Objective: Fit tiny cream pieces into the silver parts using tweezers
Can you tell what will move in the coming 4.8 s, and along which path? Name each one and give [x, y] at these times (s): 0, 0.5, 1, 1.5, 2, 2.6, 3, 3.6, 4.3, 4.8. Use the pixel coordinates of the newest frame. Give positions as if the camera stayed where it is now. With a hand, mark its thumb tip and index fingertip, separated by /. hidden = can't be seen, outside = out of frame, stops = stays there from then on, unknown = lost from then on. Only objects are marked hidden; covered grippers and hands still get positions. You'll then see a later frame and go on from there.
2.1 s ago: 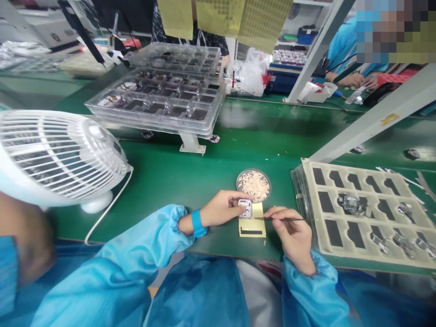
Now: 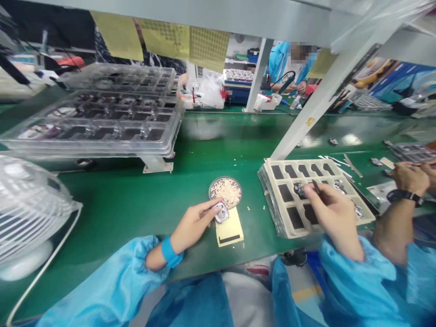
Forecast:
black tweezers: [317, 189] [316, 189] [318, 188] [245, 217] [239, 209] [238, 210] [242, 208] [240, 208] [241, 213] [240, 216]
small circuit board: [300, 189] [299, 189] [301, 187] [228, 220] [224, 213] [223, 213] [224, 213] [224, 214] stops
left hand: [219, 208]/[222, 200] [226, 218]/[223, 210] [227, 216]/[223, 212] [220, 211]/[225, 204] [225, 222]/[225, 203] [222, 218]/[226, 203] [225, 221]/[225, 204] [222, 215]/[229, 204] [227, 225]/[229, 208] [227, 225]/[229, 208]
right hand: [307, 190]/[305, 190] [307, 187]/[308, 182] [307, 189]/[308, 184] [232, 219]/[237, 225] [228, 210]/[234, 220] [227, 210]/[234, 220] [226, 211]/[233, 210] [228, 213]/[230, 206] [227, 222]/[232, 210] [226, 221]/[232, 211]

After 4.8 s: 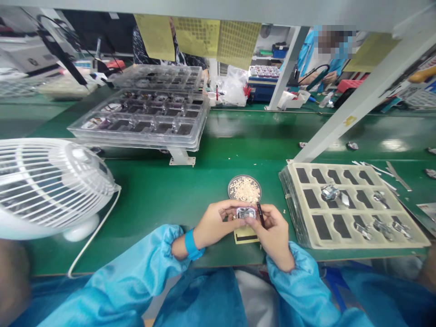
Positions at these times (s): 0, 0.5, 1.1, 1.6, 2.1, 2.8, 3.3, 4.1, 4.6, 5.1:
black tweezers: [261, 215] [263, 214] [270, 220] [275, 213] [275, 211] [282, 214] [260, 224] [270, 224] [292, 227] [273, 224]
silver-purple square casing: [246, 213] [245, 216] [244, 223] [224, 189] [205, 154] stops
silver-purple square casing: hidden hidden hidden hidden hidden [241, 191] [236, 217] [233, 212] [237, 213] [241, 217]
left hand: [248, 222]/[250, 206] [245, 218]/[251, 214] [248, 226]/[253, 221] [230, 154]/[227, 144] [186, 94]/[183, 95] [240, 187]/[242, 178] [236, 219]/[243, 212] [240, 216]/[244, 210] [248, 218]/[244, 211] [247, 214]/[247, 209]
right hand: [246, 219]/[253, 210] [246, 217]/[248, 214] [249, 223]/[251, 219] [268, 218]/[264, 214] [270, 216]/[266, 222] [270, 218]/[267, 216] [249, 229]/[246, 228] [263, 226]/[262, 225] [271, 223]/[271, 222] [262, 224]/[260, 222]

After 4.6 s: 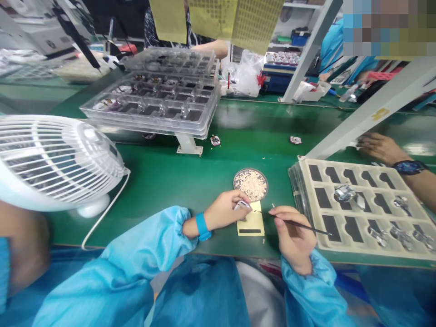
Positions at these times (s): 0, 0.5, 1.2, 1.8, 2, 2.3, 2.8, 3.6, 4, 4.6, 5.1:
black tweezers: [300, 224] [279, 219] [279, 221] [332, 244] [387, 204] [370, 195] [365, 193] [357, 188] [349, 191] [284, 212] [273, 209]
silver-purple square casing: [242, 205] [246, 210] [246, 210] [245, 210] [246, 208] [242, 207] [243, 207] [244, 206] [244, 207] [243, 214] [238, 212]
small circuit board: [344, 193] [344, 193] [344, 193] [344, 193] [344, 193] [344, 193] [344, 191] [342, 188] [340, 190] [269, 216] [259, 208]
left hand: [253, 211]/[249, 204] [252, 208]/[252, 203] [250, 207]/[253, 203] [253, 206]/[254, 200] [253, 211]/[253, 199] [253, 206]/[249, 199] [253, 205]/[248, 201] [253, 204]/[247, 200] [253, 204]/[247, 200] [259, 217]/[257, 215] [254, 209]/[249, 212]
right hand: [277, 219]/[278, 218] [268, 219]/[266, 216] [265, 220]/[264, 217] [317, 242]/[303, 248] [363, 203]/[363, 195] [350, 193]/[356, 190] [353, 189]/[358, 185] [351, 190]/[352, 183] [342, 195]/[349, 190] [273, 210]/[269, 204] [259, 218]/[260, 198]

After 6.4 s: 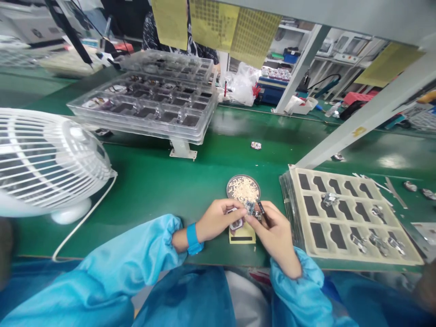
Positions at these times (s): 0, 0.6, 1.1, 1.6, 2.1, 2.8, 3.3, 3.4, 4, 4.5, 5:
black tweezers: [264, 213] [272, 215] [269, 214] [269, 215] [268, 212] [267, 213] [264, 211] [262, 211] [263, 214] [268, 226] [278, 227]
silver-purple square casing: [235, 220] [238, 215] [245, 209] [246, 209] [245, 210] [247, 209] [248, 211] [249, 211] [247, 214] [250, 222] [248, 153]
left hand: [249, 210]/[246, 215] [245, 206]/[244, 206] [242, 220]/[249, 199] [251, 221]/[251, 199] [246, 218]/[250, 201] [250, 219]/[250, 201] [249, 220]/[252, 203] [249, 217]/[253, 204] [248, 219]/[249, 211] [243, 219]/[254, 218] [244, 149]/[244, 145]
right hand: [252, 214]/[252, 209] [257, 216]/[256, 218] [253, 213]/[256, 213] [255, 213]/[259, 212] [253, 213]/[258, 211] [254, 213]/[258, 207] [250, 215]/[254, 207] [249, 214]/[253, 207] [248, 216]/[250, 215] [254, 225]/[252, 221] [273, 219]/[265, 217]

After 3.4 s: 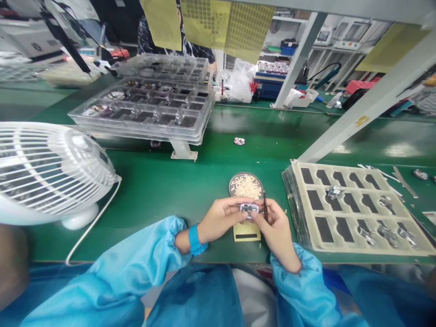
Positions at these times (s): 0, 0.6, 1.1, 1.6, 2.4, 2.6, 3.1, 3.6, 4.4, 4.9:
black tweezers: [265, 207] [266, 211] [271, 222] [282, 223] [262, 224] [260, 225] [285, 220] [272, 221] [272, 223] [270, 225]
silver-purple square casing: [249, 208] [248, 212] [251, 219] [248, 151] [238, 150] stops
silver-purple square casing: [239, 141] [239, 141] [239, 141] [239, 141] [228, 166] [232, 220] [233, 217] stops
left hand: [251, 215]/[255, 201] [251, 216]/[251, 208] [246, 217]/[257, 215] [244, 147]/[244, 143] [225, 159]/[228, 159] [240, 211]/[243, 214] [244, 214]/[248, 212] stops
right hand: [252, 212]/[255, 204] [250, 213]/[253, 212] [257, 222]/[255, 218] [276, 215]/[268, 214] [251, 230]/[249, 228] [249, 232]/[247, 228] [270, 220]/[271, 219] [261, 222]/[260, 219] [260, 222]/[258, 218] [258, 223]/[254, 219]

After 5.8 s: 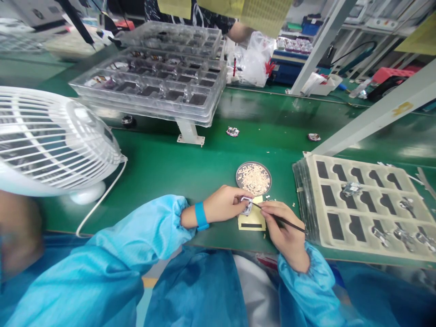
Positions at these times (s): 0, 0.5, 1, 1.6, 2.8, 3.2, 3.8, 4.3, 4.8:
black tweezers: [278, 218] [280, 216] [280, 217] [278, 218] [280, 215] [280, 216] [277, 217] [311, 220] [292, 214]
right hand: [266, 213]/[262, 211] [267, 213]/[265, 211] [266, 214]/[265, 209] [265, 215]/[263, 211] [266, 214]/[266, 210] [266, 215]/[265, 210] [265, 214]/[262, 210] [299, 214]/[287, 209] [280, 211]/[273, 211]

